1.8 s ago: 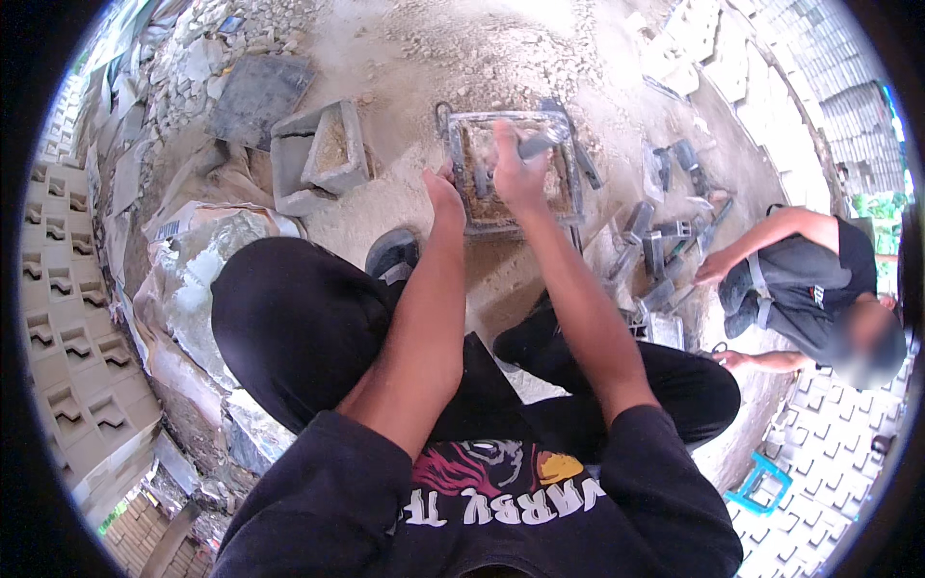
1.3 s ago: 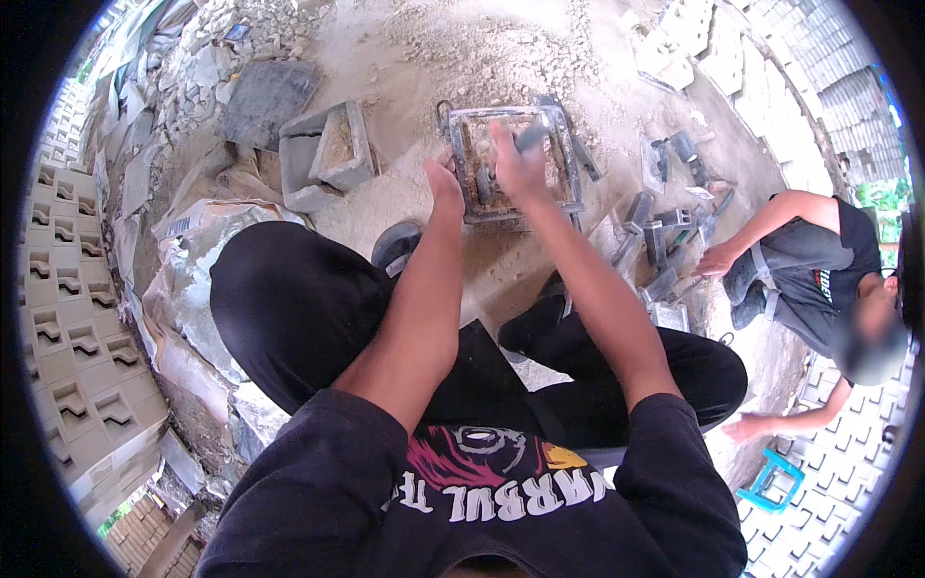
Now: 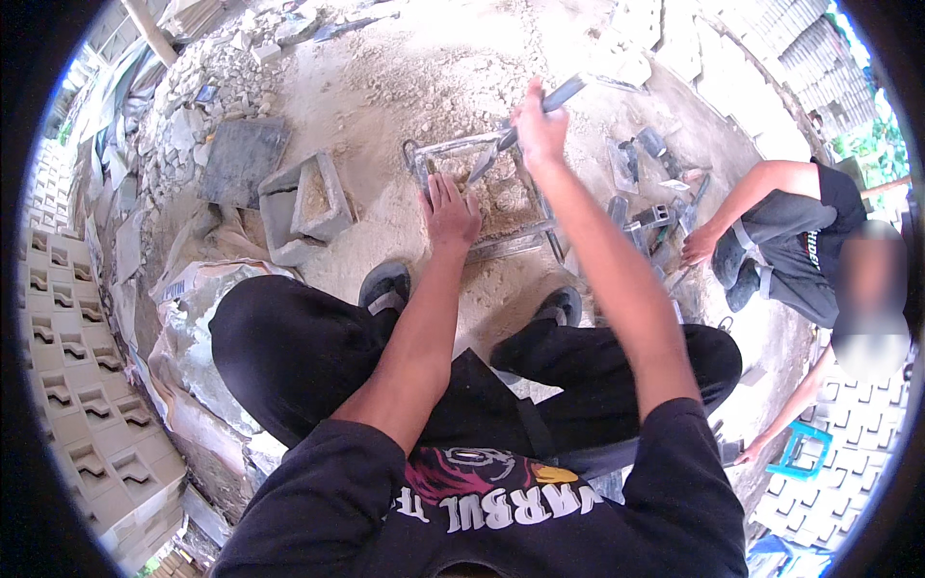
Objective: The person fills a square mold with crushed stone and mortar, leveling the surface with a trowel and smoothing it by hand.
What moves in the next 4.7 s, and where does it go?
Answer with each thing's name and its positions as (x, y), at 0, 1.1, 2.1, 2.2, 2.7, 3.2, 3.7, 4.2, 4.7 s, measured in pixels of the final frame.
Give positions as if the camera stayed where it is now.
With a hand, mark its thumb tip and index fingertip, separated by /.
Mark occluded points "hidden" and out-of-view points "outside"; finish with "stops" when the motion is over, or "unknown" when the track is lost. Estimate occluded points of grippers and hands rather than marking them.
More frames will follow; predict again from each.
metal tamping bar with flat foot: (526, 123) (642, 162) (614, 149) (616, 145) (578, 152) (543, 187) (541, 206) stops
hand trowel: (543, 151) (543, 151) (543, 151) (543, 151) (543, 151) (543, 151) (536, 138) (559, 75) (514, 84)
left hand: (471, 192)/(442, 173) (474, 190)/(455, 160) (488, 201)/(473, 171) (489, 200)/(471, 167) (498, 147)/(481, 124) (486, 124)/(473, 147) (486, 135)/(472, 145) (478, 133)/(465, 136) (477, 131)/(464, 135)
right hand: (531, 80)/(519, 104) (631, 110)/(617, 146) (590, 120)/(584, 162) (590, 118)/(589, 157) (559, 101)/(566, 138) (517, 146)/(529, 155) (536, 169)/(549, 173) (557, 110)/(566, 111) (512, 114)/(517, 115)

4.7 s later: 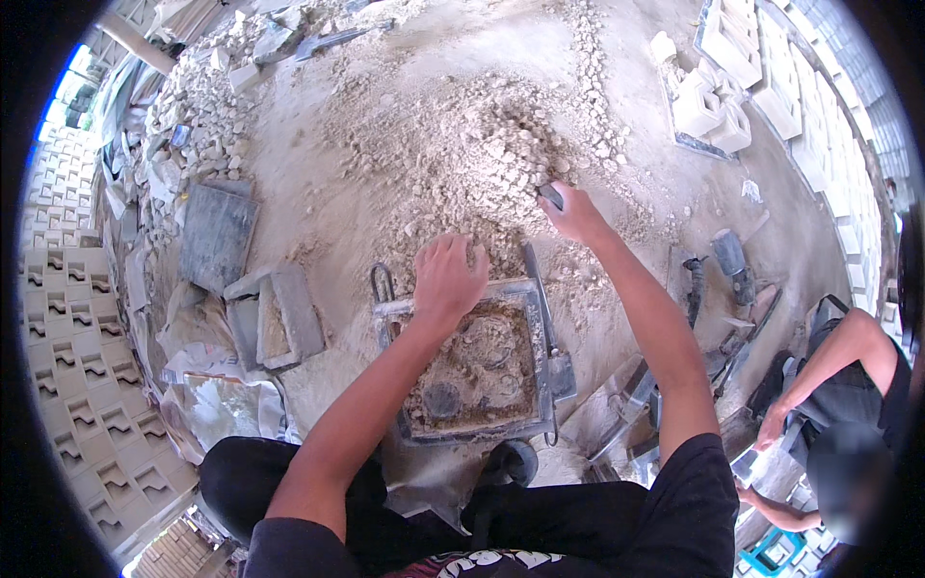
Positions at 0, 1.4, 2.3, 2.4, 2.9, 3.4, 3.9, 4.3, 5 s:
hand trowel: (542, 184) (536, 184) (504, 312) (505, 354) (584, 438) (604, 492) (581, 514) (572, 513) (569, 505)
left hand: (479, 251)/(464, 243) (432, 329)/(441, 288) (421, 298)/(428, 263) (430, 304)/(438, 272) (521, 335)/(494, 286) (527, 355)/(528, 317) (503, 399)/(521, 383) (464, 345)/(425, 303) (460, 330)/(454, 305)
right hand: (543, 202)/(552, 197) (539, 199)/(552, 206) (545, 320)/(552, 300) (541, 358)/(555, 327) (626, 410)/(652, 381) (633, 428)/(658, 394) (621, 424)/(644, 383) (620, 418)/(644, 376) (621, 412)/(650, 380)

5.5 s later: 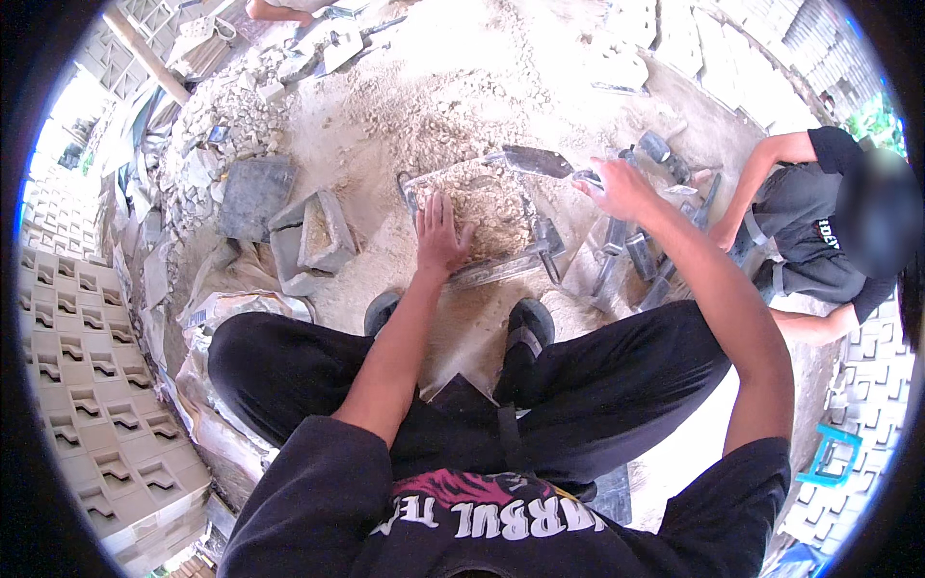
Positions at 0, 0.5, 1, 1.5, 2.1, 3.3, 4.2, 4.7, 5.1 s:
metal tamping bar with flat foot: (543, 228) (543, 228) (543, 228) (534, 222) (582, 161) (519, 194) (537, 190) (521, 205) (466, 212)
hand trowel: (551, 165) (532, 142) (517, 130) (512, 151) stops
left hand: (468, 225)/(444, 196) (527, 207)/(507, 174) (516, 254)/(508, 218) (509, 251)/(499, 216) (507, 251)/(512, 221) (479, 174)/(467, 155) (462, 170)/(456, 145) (474, 167)/(466, 143) (462, 165)/(455, 143)
right hand: (575, 185)/(591, 170) (548, 173)/(564, 182) (518, 182)/(521, 181) (517, 208)/(518, 208) (579, 132)/(576, 160) (527, 151)/(521, 172) (546, 136)/(536, 168) (531, 147)/(521, 182) (485, 159)/(483, 191)

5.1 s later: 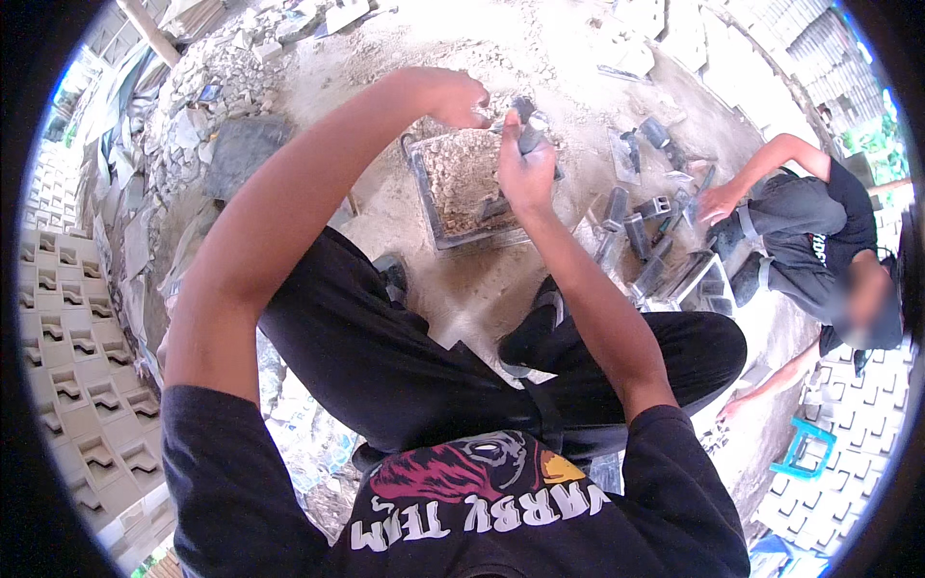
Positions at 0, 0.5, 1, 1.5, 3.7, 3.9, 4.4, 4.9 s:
metal tamping bar with flat foot: (516, 166) (511, 162) (481, 166) (465, 172) (565, 170) (571, 171) (559, 166) (534, 167)
left hand: (486, 128)/(476, 106) (460, 126)/(458, 104) (447, 117)/(436, 101) (446, 115)/(429, 104) (474, 117)/(457, 100) (480, 121)/(463, 103) (474, 124)/(458, 102) (464, 128)/(450, 107)
right hand: (515, 123)/(507, 154) (489, 110)/(501, 149) (461, 131)/(467, 164) (439, 147)/(453, 181) (551, 123)/(554, 147) (558, 126)/(557, 145) (549, 122)/(550, 142) (515, 132)/(508, 151)

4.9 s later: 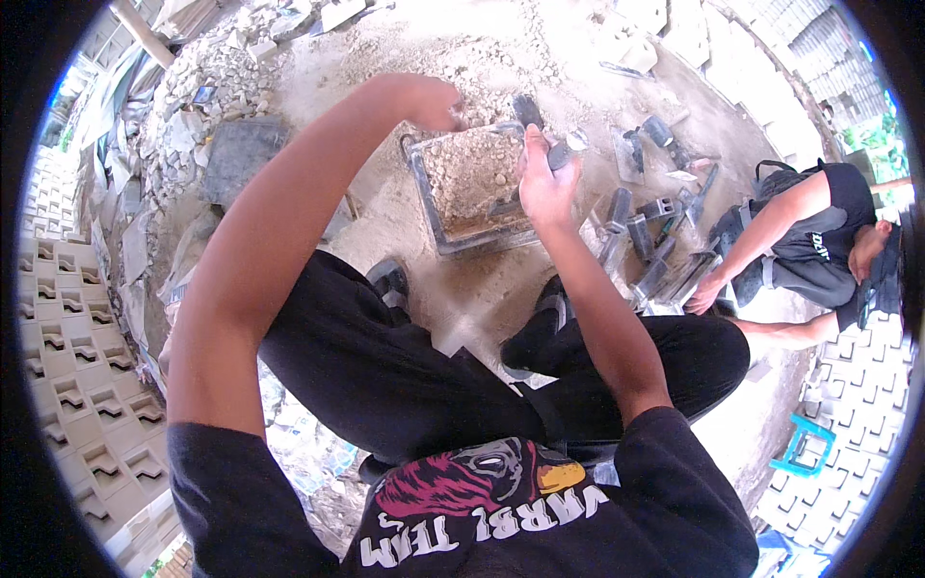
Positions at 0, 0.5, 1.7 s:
metal tamping bar with flat foot: (541, 173) (535, 175) (556, 160)
left hand: (469, 132)/(453, 109) (476, 137)/(461, 116) (488, 140)/(474, 118)
right hand: (521, 137)/(514, 156) (520, 136)/(515, 160) (549, 124)/(548, 146)

